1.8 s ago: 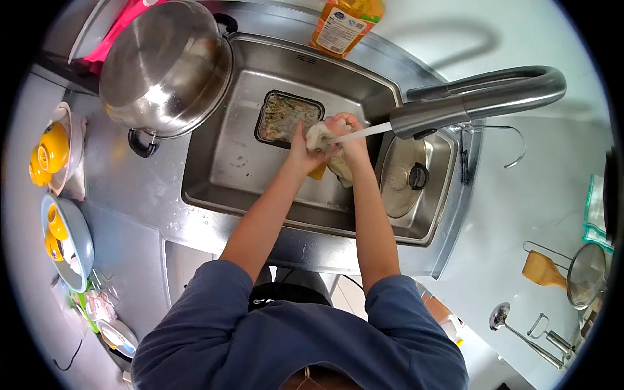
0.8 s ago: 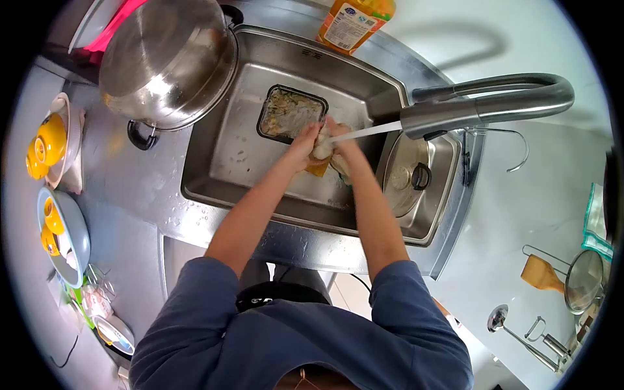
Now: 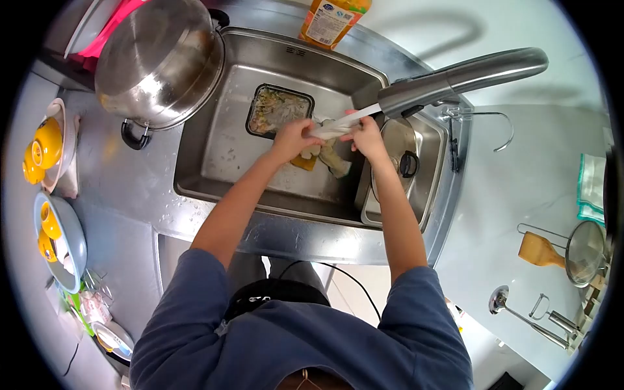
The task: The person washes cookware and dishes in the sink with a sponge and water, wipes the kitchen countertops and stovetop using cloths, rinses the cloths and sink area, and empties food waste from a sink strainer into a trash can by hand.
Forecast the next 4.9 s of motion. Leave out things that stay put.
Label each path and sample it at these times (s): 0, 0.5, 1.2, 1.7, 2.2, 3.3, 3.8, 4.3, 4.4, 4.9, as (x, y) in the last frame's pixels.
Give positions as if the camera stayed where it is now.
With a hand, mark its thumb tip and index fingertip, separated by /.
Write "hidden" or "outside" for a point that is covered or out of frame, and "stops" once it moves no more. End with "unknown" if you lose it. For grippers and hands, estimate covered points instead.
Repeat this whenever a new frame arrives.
small white cloth: (326, 132) (322, 135) (307, 149) (319, 149) (320, 147) (324, 126) (279, 144) (218, 148) (221, 144) (226, 152)
left hand: (322, 142)/(317, 130) (328, 120)/(326, 116) (304, 123)/(318, 131) (327, 115)/(345, 125) (324, 119)/(330, 121) (308, 113)/(326, 124) (281, 130)/(290, 130) (227, 156)/(226, 161) (230, 155)/(229, 161) (242, 155)/(240, 157)
right hand: (344, 131)/(340, 119) (314, 126)/(319, 111) (300, 112)/(307, 124) (323, 149)/(319, 140) (336, 180)/(328, 176) (346, 105)/(342, 106) (281, 115)/(265, 115) (198, 123)/(196, 133) (206, 116)/(204, 127) (245, 123)/(245, 129)

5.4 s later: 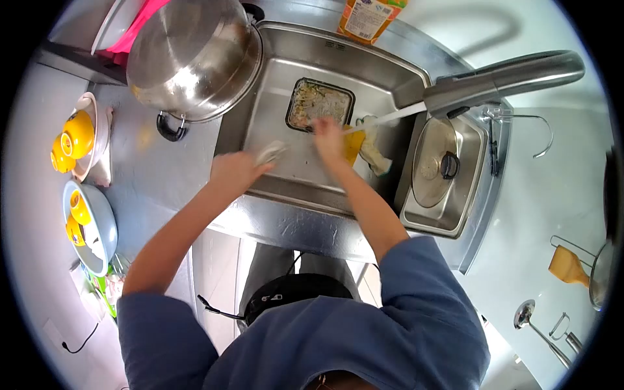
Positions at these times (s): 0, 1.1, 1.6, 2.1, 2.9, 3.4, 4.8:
small white cloth: (270, 154) (158, 199) stops
cream dishcloth with teal trim: (373, 152) (365, 125) (356, 123) (365, 131) (352, 138) (363, 133) (303, 120)
left hand: (264, 165)/(247, 165) (366, 118)/(360, 112) (325, 109)/(337, 103) (366, 106)/(379, 119) (363, 121)/(372, 125) (367, 130)/(361, 138) (303, 138)/(294, 144)
right hand: (320, 122)/(322, 120) (391, 122)/(389, 114) (383, 122)/(376, 115) (373, 140)/(365, 125) (495, 103)/(500, 98) (371, 125)/(346, 121) (287, 123)/(283, 132)

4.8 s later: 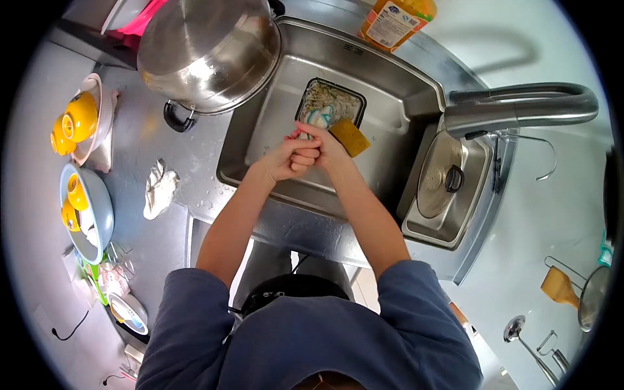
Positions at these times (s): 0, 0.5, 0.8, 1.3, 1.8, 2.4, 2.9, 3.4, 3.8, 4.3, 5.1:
small white cloth: (160, 190) (160, 190) (160, 190) (160, 190) (160, 190) (160, 190) (160, 190) (160, 190) (158, 194) (157, 198) (328, 162)
cream dishcloth with teal trim: (315, 122) (316, 125) (320, 127) (333, 149) (331, 128) (326, 148) (379, 180) (463, 198) (571, 175) (555, 102) (555, 102)
left hand: (316, 141)/(307, 146) (312, 153)/(310, 155) (312, 161)/(309, 159) (329, 168)/(320, 171) (349, 155)/(353, 165) (326, 166)/(315, 163) (318, 135)/(292, 143) (452, 227)/(481, 206) unknown
right hand: (300, 124)/(296, 133) (306, 128)/(305, 134) (315, 125)/(313, 135) (353, 109)/(345, 123) (334, 103)/(314, 100) (334, 124)/(326, 135) (505, 230)/(482, 218) (503, 231)/(517, 221) unknown

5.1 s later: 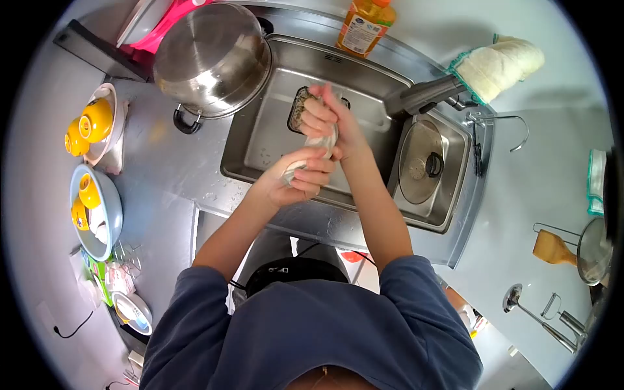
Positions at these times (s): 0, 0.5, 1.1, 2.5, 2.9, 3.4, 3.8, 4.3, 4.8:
small white cloth: (314, 152) (304, 137) (292, 120) (168, 144) (352, 212) (452, 224) (457, 180) (461, 177) (470, 134)
small black-handled knife: (478, 156) (478, 156) (478, 156) (478, 156) (478, 156) (478, 156) (478, 156) (499, 159) (445, 170)
left hand: (314, 143)/(334, 150) (326, 137)/(323, 136) (268, 144)/(260, 136) (141, 270)/(144, 264) (172, 236)/(180, 229) (311, 227)/(321, 226) (467, 185)/(482, 184) (496, 176)/(505, 175) (439, 192)/(458, 191)
right hand: (330, 84)/(316, 95) (351, 103)/(347, 109) (311, 135)/(312, 122) (148, 181)/(145, 158) (342, 246)/(355, 227) (449, 235)/(463, 231) (462, 195)/(477, 187) (464, 181)/(481, 177) (479, 134)/(483, 121)

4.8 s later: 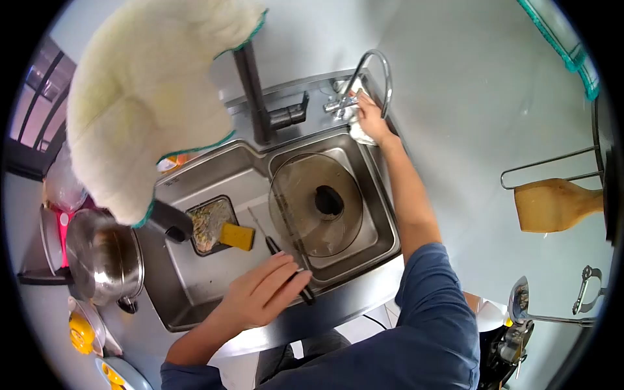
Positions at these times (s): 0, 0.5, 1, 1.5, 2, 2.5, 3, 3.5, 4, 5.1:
small white cloth: (357, 117) (323, 127) (319, 112) (275, 151) (285, 74) (254, 112) (229, 149) (210, 181) hidden (200, 276)
small black-handled knife: (278, 253) (212, 286) (202, 290) (191, 304) (172, 314) (161, 325) (167, 318) (188, 336) (386, 161) (372, 124)
left hand: (286, 286)/(306, 272) (225, 310)/(226, 296) (214, 313)/(214, 301) (205, 325)/(202, 316) (182, 331)/(178, 322) (168, 336)/(160, 328) (168, 339)/(170, 332) (197, 361)/(198, 357) (394, 185)/(402, 183) (185, 242)/(186, 245)
right hand: (361, 110)/(352, 94) (320, 146)/(316, 127) (297, 118)/(311, 88) (270, 164)/(257, 151) (207, 109)/(207, 98) (210, 137)/(212, 128) (232, 131)/(233, 113) (214, 175)/(207, 177) (243, 280)/(238, 265) (239, 167)/(218, 142)

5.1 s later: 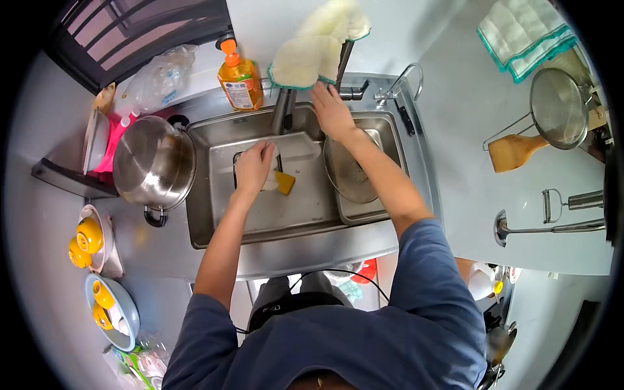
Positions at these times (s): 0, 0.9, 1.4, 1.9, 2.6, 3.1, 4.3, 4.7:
small white cloth: (270, 175) (274, 165) (268, 173) (282, 163) (261, 181) (227, 189) (248, 197) (234, 180)
left hand: (272, 144)/(265, 151) (269, 140)/(274, 145) (258, 149)/(258, 144) (283, 152)/(293, 151) (259, 172)/(271, 170) (234, 186)/(235, 188) (251, 199)/(252, 210) (232, 188)/(235, 196)
right hand: (318, 111)/(311, 90) (285, 154)/(282, 149) (265, 157)/(268, 149) (280, 175)/(279, 170) (261, 166)/(249, 173) (238, 183)/(227, 194) (242, 188)/(242, 192) (238, 161)/(231, 159)

